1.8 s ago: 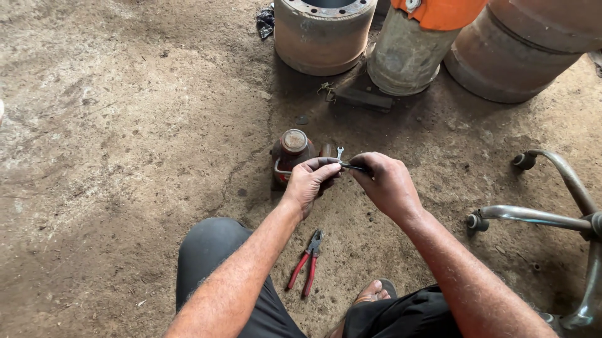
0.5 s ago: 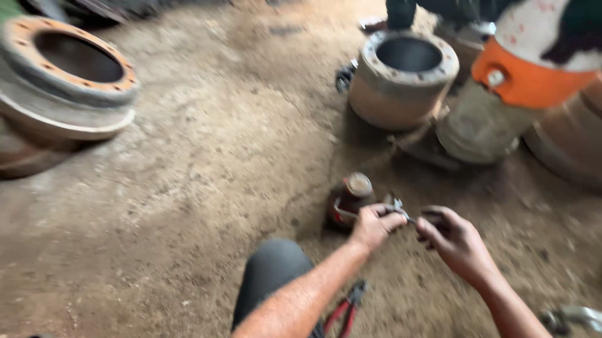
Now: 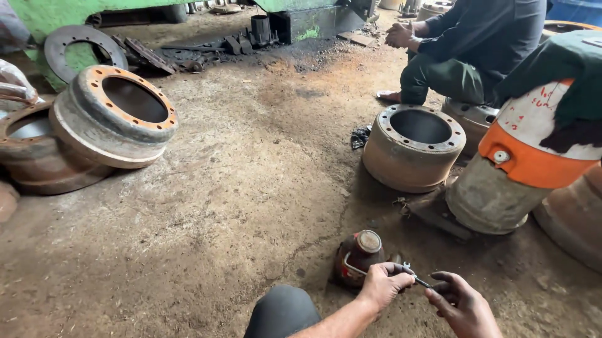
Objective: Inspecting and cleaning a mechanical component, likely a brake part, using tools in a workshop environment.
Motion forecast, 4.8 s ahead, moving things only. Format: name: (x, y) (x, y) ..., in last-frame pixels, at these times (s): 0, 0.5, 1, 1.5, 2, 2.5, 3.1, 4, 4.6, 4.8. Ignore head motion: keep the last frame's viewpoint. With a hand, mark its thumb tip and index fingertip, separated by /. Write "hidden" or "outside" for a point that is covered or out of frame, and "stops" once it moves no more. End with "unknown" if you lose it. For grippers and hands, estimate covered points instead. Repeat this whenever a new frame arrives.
short dark metal bolt: (422, 283) (414, 280) (414, 276) (421, 279) (413, 297) (407, 312) stops
red hydraulic bottle jack: (360, 258) (360, 258) (360, 258) (360, 258) (368, 274) (371, 281) (369, 287) (367, 290) (351, 276) (350, 274)
left hand: (412, 278)/(414, 277) (407, 276)/(408, 276) (405, 273)/(405, 271) (403, 269)/(392, 252) (398, 272)/(389, 245) (401, 264)/(384, 245) (400, 270)/(382, 264) (392, 273)/(377, 271) (387, 254)/(371, 254) (388, 254)/(371, 254)
right hand: (428, 290)/(433, 275) (421, 286)/(423, 275) (425, 278)/(423, 287) (437, 283)/(435, 285) (394, 300)/(408, 279) (411, 263)/(413, 265) (383, 291)/(389, 292) (377, 293)/(383, 302) (378, 282)/(382, 284) (380, 281)/(379, 281)

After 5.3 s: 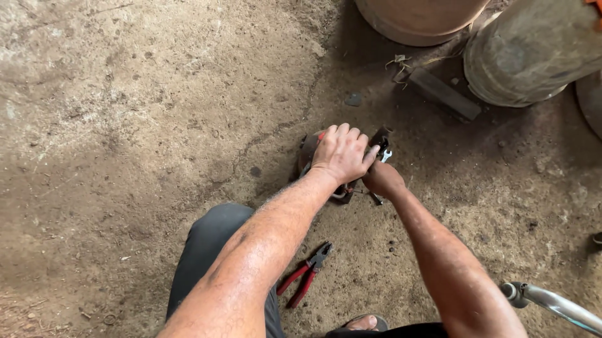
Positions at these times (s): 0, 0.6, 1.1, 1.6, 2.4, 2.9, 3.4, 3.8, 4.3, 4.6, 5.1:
steel pump plunger rod: hidden hidden hidden (445, 180) (485, 212) (459, 235) (462, 252) (463, 252) (470, 254) (470, 255) (475, 209)
red hydraulic bottle jack: (325, 165) (328, 166) (331, 162) (354, 165) (506, 305) stops
left hand: (377, 149)/(357, 145) (377, 149)/(361, 146) (376, 143)/(359, 142) (383, 144)/(370, 145) (428, 206)/(441, 204) (454, 207)/(475, 211) (460, 215)/(481, 218) (460, 216)/(476, 214) (461, 217)/(473, 213) (467, 230)/(478, 217) (448, 182)/(470, 168)
right hand: (364, 171)/(366, 172) (364, 174)/(365, 174) (394, 144)/(401, 156) (466, 201)/(449, 222) (484, 248)/(453, 252) (471, 270)/(432, 281) (441, 278)/(434, 278) (440, 280)/(428, 277) (475, 292)/(443, 317) (451, 285)/(454, 280) (479, 260)/(494, 234)

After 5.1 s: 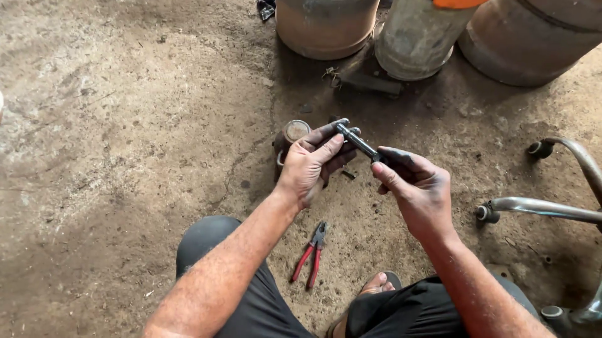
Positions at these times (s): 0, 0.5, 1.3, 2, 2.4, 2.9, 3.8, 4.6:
steel pump plunger rod: (359, 144) (349, 142) (345, 153) (355, 152) (358, 139) (363, 151) (374, 149) (359, 140)
left hand: (336, 138)/(343, 123) (331, 140)/(335, 126) (336, 147)/(338, 141) (348, 151)/(347, 139) (351, 137)/(351, 132) (356, 149)/(359, 144) (367, 151)/(369, 141) (354, 139)/(354, 131)
right hand: (378, 171)/(379, 151) (370, 166)/(373, 149) (361, 174)/(360, 163) (372, 171)/(368, 164) unknown

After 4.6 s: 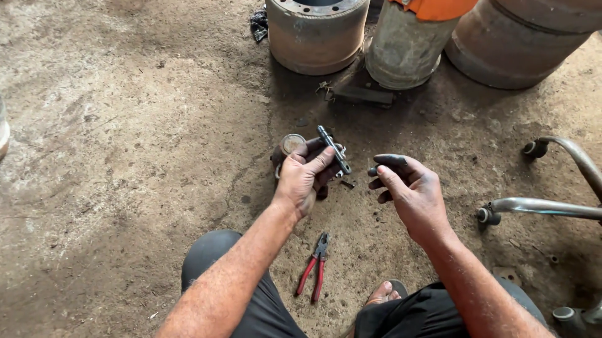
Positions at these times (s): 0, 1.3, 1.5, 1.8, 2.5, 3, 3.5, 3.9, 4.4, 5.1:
steel pump plunger rod: (334, 150) (340, 155) (345, 156) (349, 170) (364, 175) (356, 177) (360, 189) (360, 188) (350, 188) (346, 176)
left hand: (329, 150)/(329, 142) (342, 157)/(338, 147) (348, 165)/(344, 154) (353, 177)/(353, 165) (357, 184)/(360, 170) (363, 185)/(363, 174) (357, 182)/(367, 182) (356, 179)/(369, 182) (354, 185)/(356, 181) (350, 183)/(351, 176)
right hand: (382, 171)/(377, 159) (385, 175)/(380, 163) (383, 178)/(380, 165) (377, 178)/(377, 166) (387, 168)/(380, 169) (378, 172)/(376, 167) (381, 174)/(376, 170) (379, 174)/(376, 171) (368, 176)/(368, 172) (369, 172)/(366, 168)

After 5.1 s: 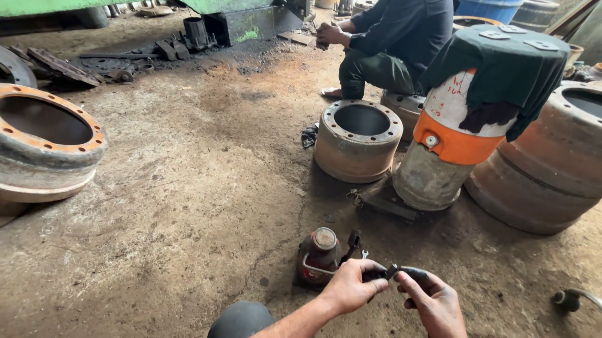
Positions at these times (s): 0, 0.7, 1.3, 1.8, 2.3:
steel pump plunger rod: (381, 274) (393, 277) (399, 266) (401, 258) (401, 260)
left hand: (386, 284)/(387, 275) (391, 271)/(400, 269) (399, 264)/(397, 253) (395, 254)/(396, 246) (394, 258)/(396, 247)
right hand: (404, 276)/(401, 271) (416, 276)/(414, 266) (409, 278)/(410, 267) (408, 284)/(409, 273) (421, 278)/(409, 273)

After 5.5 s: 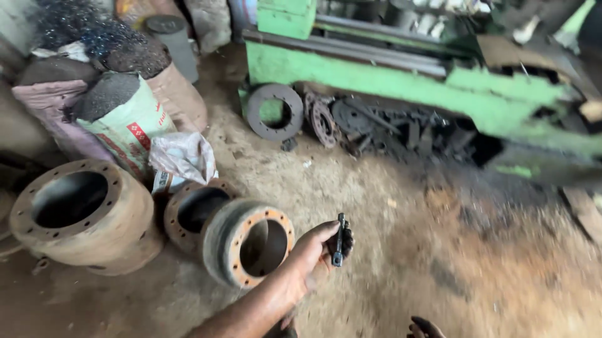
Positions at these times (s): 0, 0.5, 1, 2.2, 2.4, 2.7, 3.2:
steel pump plunger rod: (339, 239) (326, 186) (312, 173) (142, 45) (122, 15) (105, 6) (120, 27)
left hand: (334, 225)/(343, 229) (318, 174)/(328, 173) (303, 161)/(310, 161) (123, 35)/(132, 40) (100, 2)/(111, 6) outside/(97, 1) (111, 21)/(118, 24)

